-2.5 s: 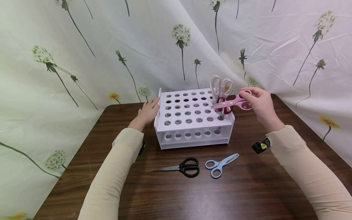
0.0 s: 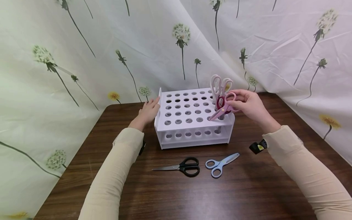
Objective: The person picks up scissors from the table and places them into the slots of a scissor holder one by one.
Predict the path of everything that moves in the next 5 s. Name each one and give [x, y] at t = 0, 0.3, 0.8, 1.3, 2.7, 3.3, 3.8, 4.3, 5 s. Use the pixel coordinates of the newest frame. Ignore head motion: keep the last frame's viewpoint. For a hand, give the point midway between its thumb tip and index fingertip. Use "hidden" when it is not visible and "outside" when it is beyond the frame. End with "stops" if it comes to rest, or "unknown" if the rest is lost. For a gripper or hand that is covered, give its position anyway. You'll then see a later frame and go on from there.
small pink scissors: [224, 109] [222, 109] [218, 108] [215, 110] [210, 118] stops
right hand: [220, 98] [218, 98] [213, 99] [209, 102] [208, 108] [213, 109] [214, 119] [213, 134] [211, 145]

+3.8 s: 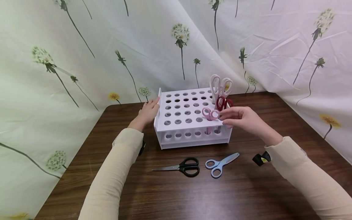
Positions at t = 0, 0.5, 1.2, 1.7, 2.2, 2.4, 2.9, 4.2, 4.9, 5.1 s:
light blue scissors: [222, 164] [222, 164] [222, 164] [222, 164] [222, 164] [222, 164] [221, 163] [218, 154] [215, 139] [214, 135]
right hand: [214, 118] [213, 133] [211, 145] [211, 149] [211, 156] [211, 158] [215, 162] [212, 155] [207, 142] [207, 138]

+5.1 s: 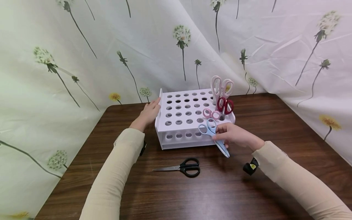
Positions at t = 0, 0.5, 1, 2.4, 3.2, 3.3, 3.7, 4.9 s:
light blue scissors: [215, 136] [213, 131] [211, 125] [210, 107] [207, 108] [207, 108] [205, 110] [200, 118]
right hand: [207, 139] [204, 132] [207, 121] [204, 102] [203, 105] [202, 105] [201, 104] [198, 108]

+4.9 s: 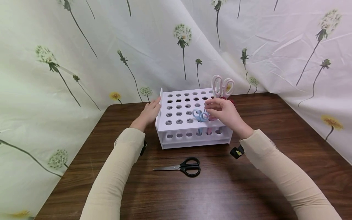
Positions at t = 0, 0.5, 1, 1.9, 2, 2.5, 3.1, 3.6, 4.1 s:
right hand: [199, 108] [198, 109] [196, 115] [189, 135] [189, 136] [188, 141] [186, 148] [183, 153] [181, 159]

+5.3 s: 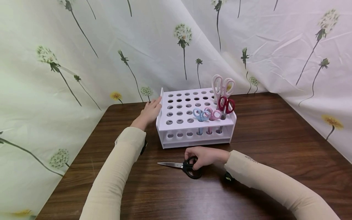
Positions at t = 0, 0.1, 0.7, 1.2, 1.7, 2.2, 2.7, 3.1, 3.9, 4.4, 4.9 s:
black-handled scissors: [183, 166] [183, 165] [185, 155] [191, 132] [197, 108] [200, 103] [203, 103] [202, 103] [194, 114] [191, 117] [192, 118]
right hand: [184, 165] [184, 164] [186, 150] [193, 124] [202, 99] [203, 88] [204, 86] [200, 86] [189, 95] [186, 100] [186, 101]

